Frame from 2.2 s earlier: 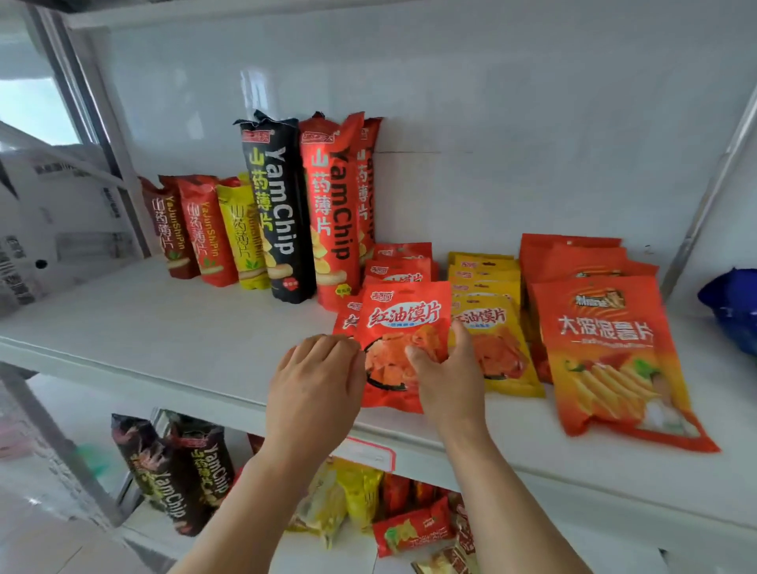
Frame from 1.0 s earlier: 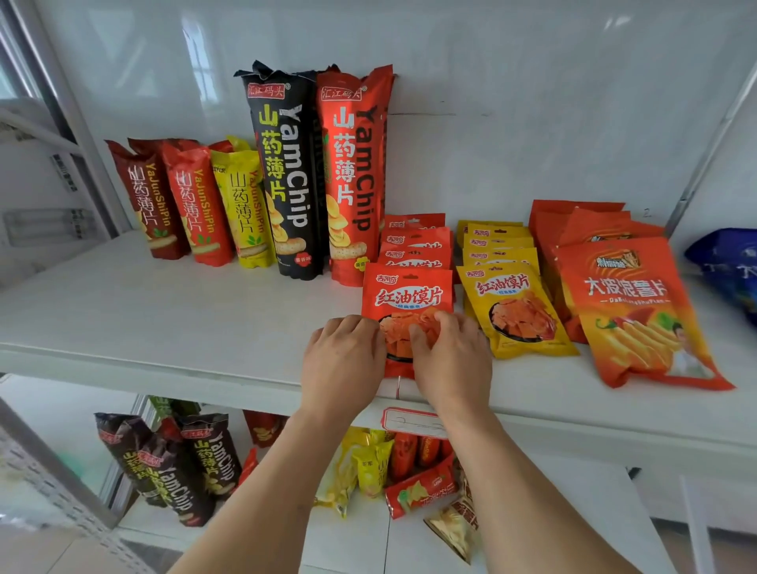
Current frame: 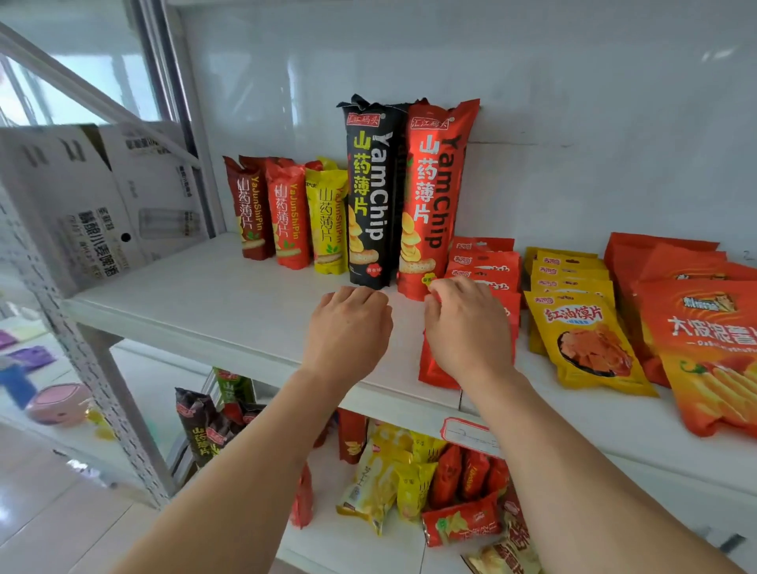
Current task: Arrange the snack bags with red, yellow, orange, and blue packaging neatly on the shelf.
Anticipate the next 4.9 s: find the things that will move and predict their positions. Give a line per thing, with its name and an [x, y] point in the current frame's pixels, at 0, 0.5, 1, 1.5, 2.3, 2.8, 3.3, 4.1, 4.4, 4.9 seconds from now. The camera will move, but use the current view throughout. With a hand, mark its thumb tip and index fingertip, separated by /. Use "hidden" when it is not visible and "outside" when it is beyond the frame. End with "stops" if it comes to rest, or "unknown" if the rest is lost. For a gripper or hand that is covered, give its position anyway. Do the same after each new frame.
small red yam chip bag: [289, 215] [289, 215] [289, 215] [299, 214] [297, 215] [267, 205] [271, 205] [282, 209] stops
small yellow yam chip bag: [328, 221] [328, 221] [328, 221] [328, 221] [328, 221] [328, 221] [320, 212] [345, 223] [339, 223] [330, 219]
left hand: [379, 309]/[373, 314] [238, 266]/[242, 273] [233, 234]/[231, 222] [250, 221]/[229, 209] [253, 225]/[243, 208] [253, 234]/[247, 217] [244, 200]/[225, 179] [284, 195]/[287, 178] stops
right hand: [433, 294]/[433, 287] [280, 241]/[295, 233] [264, 228]/[296, 217] [274, 248]/[313, 246] [268, 245]/[308, 243] [259, 185]/[282, 159] [286, 200]/[321, 185] [314, 248]/[354, 252] [311, 251]/[351, 253] [306, 254]/[351, 255]

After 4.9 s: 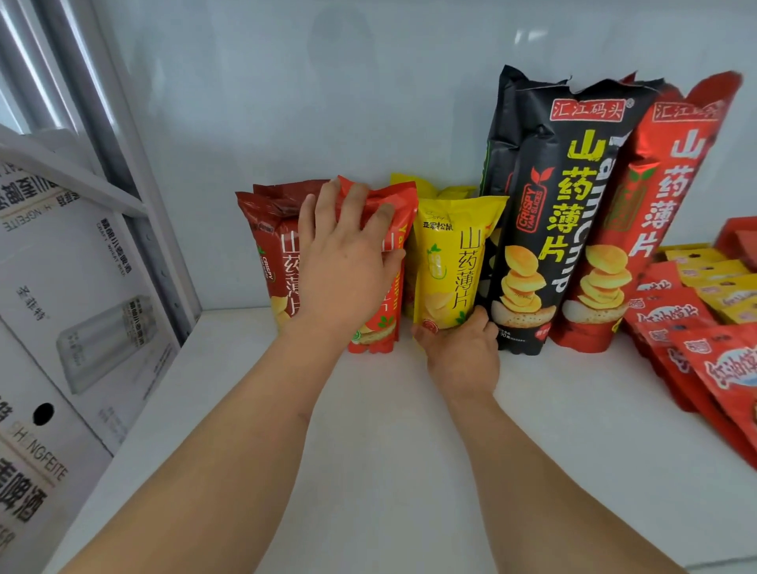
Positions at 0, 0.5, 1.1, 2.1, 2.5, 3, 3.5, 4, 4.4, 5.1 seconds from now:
flat red snack bag: [731, 381] [731, 381] [731, 381] [731, 381] [731, 381] [731, 381] [731, 381] outside outside outside
small red yam chip bag: [381, 270] [365, 275] stops
tall black YamChip bag: [558, 219] [558, 219] [558, 223] [524, 225] [515, 226] [525, 224] stops
tall red YamChip bag: [639, 219] [639, 219] [683, 215] [634, 217] [624, 217] [628, 218] [631, 212] stops
left hand: [391, 248]/[375, 211] [477, 262]/[461, 245] [614, 186]/[532, 138] [581, 172]/[503, 128] [569, 175]/[494, 131] [590, 178]/[497, 138] [697, 300]/[657, 269] [727, 352]/[676, 337] [749, 331]/[702, 325] [714, 322]/[688, 320]
right hand: [413, 324]/[478, 308] [489, 341]/[499, 331] [633, 260]/[677, 243] [596, 278]/[623, 258] [582, 280]/[615, 256] [580, 294]/[634, 258] [698, 312]/[693, 293] outside outside [740, 303]/[733, 296]

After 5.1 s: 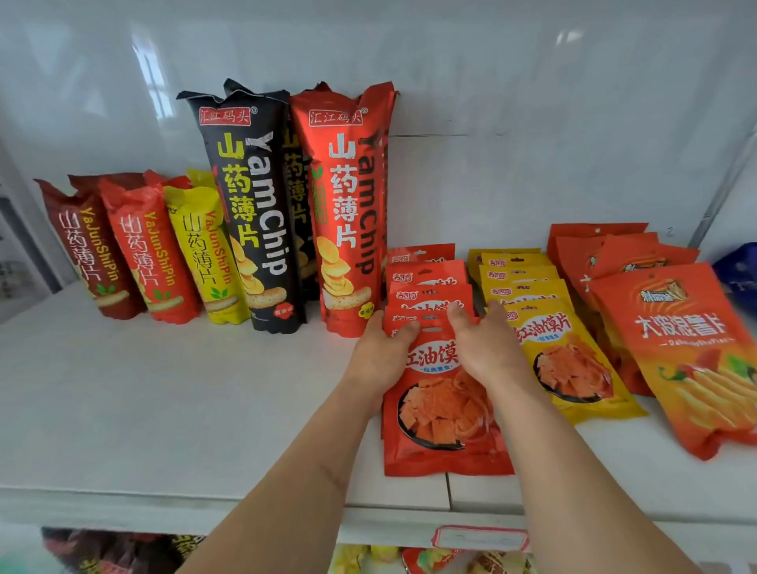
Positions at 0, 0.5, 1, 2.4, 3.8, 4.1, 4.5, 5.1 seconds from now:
flat red snack bag: [441, 396] [454, 398] [445, 374] [428, 372] stops
left hand: [418, 313]/[407, 311] [468, 383]/[430, 340] [461, 363]/[428, 324] [537, 338]/[500, 318] [538, 344]/[494, 325] [539, 339]/[498, 318] [535, 335]/[503, 309] [528, 324]/[494, 303]
right hand: [454, 298]/[485, 296] [396, 273]/[418, 253] [395, 271]/[414, 257] [552, 330]/[559, 311] [561, 319]/[567, 314] [554, 294]/[563, 306] [557, 289]/[571, 296] [558, 289]/[567, 291]

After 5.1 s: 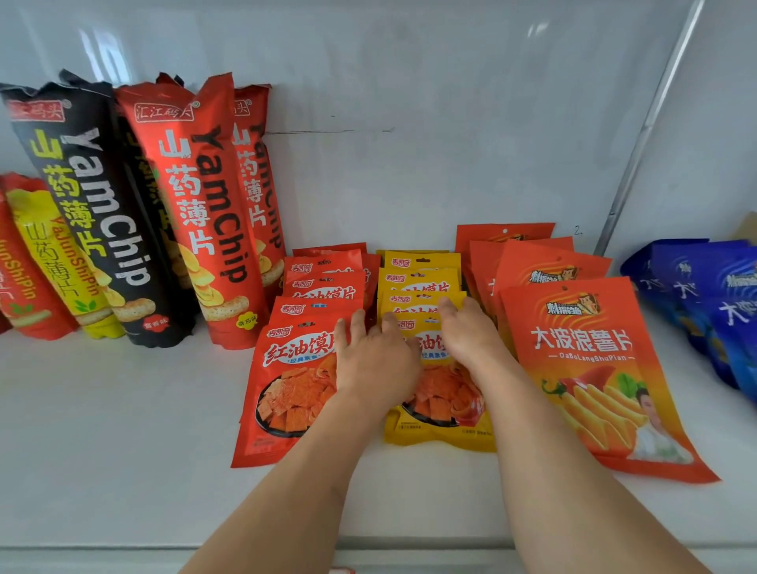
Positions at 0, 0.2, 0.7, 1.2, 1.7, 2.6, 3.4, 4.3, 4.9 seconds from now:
flat yellow snack bag: [438, 379] [437, 382] [439, 384] [440, 380] [417, 378] stops
orange wavy potato chip bag: [597, 373] [597, 373] [597, 373] [597, 373] [599, 379] [593, 375] [597, 387] [584, 374] [579, 366]
left hand: [410, 332]/[384, 310] [421, 332]/[387, 307] [440, 399]/[414, 347] [439, 389]/[411, 342] [555, 292]/[492, 287] [534, 299]/[498, 275] [532, 293]/[484, 265] [518, 303]/[510, 311] [547, 280]/[521, 287]
right hand: [447, 294]/[465, 295] [442, 297]/[460, 292] [411, 297]/[416, 283] [414, 294]/[418, 279] [609, 283]/[617, 288] [614, 278]/[598, 303] [594, 301]/[586, 304] [588, 300]/[590, 314] [576, 306]/[587, 315]

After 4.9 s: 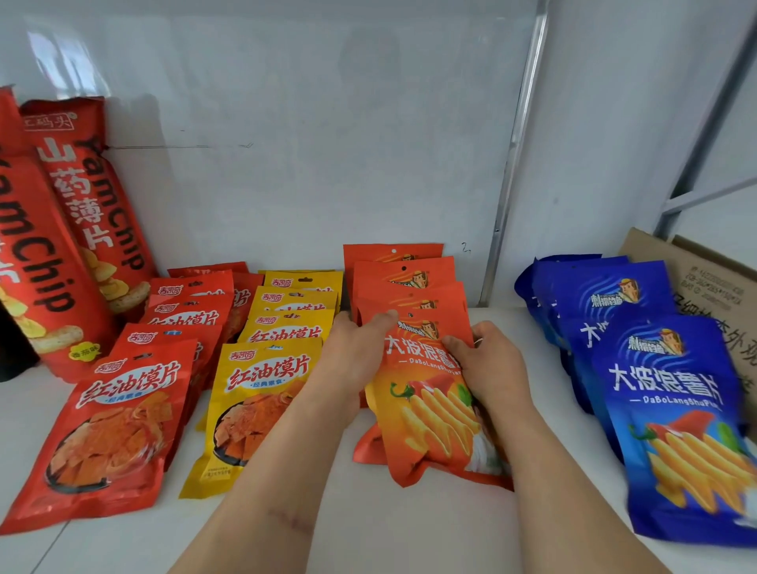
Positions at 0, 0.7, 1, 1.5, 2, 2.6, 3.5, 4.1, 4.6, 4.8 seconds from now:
orange wavy potato chip bag: [428, 396] [426, 389] [426, 388] [416, 384] [420, 372] [436, 400] stops
blue wavy potato chip bag: [680, 420] [680, 420] [680, 420] [680, 420] [680, 420] [680, 420] [633, 411] [623, 417] [600, 425] [607, 425]
left hand: [394, 305]/[379, 311] [396, 383]/[352, 329] [425, 352]/[373, 328] [416, 367]/[362, 330] [404, 357]/[364, 330] [438, 354]/[409, 321] [606, 329]/[588, 339] [591, 323]/[570, 334] [560, 326]/[534, 330] [562, 309]/[531, 308]
right hand: [445, 328]/[459, 337] [438, 316]/[456, 334] [431, 323]/[453, 331] [423, 318]/[442, 324] [427, 305]/[454, 315] [510, 327]/[523, 313] [665, 351]/[708, 332] [649, 334]/[661, 345] [618, 341]/[621, 355] [632, 317]/[627, 327]

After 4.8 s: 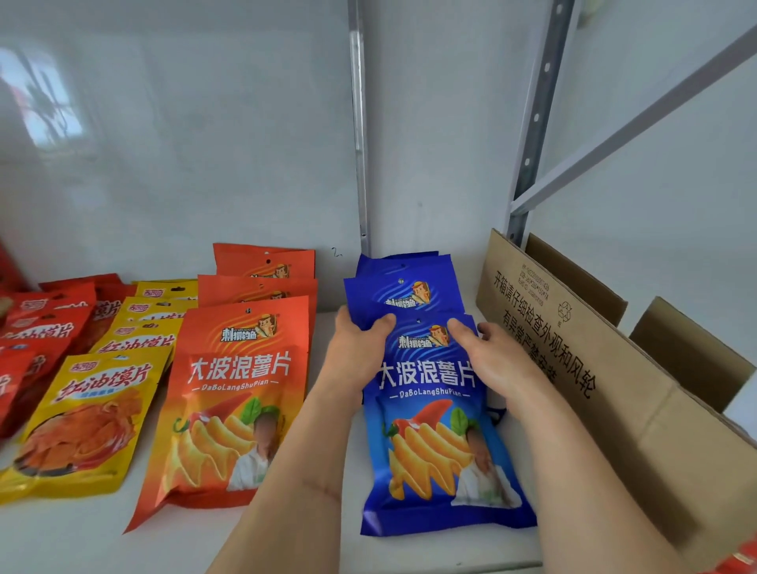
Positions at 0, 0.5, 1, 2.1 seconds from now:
blue wavy potato chip bag: [435, 420] [432, 401] [433, 404] [426, 405]
left hand: [390, 310]/[372, 310] [387, 285]/[366, 285] [403, 342]/[362, 328] [427, 377]/[385, 345]
right hand: [450, 316]/[466, 325] [444, 306]/[458, 305] [450, 322]/[454, 335] [412, 317]/[448, 297]

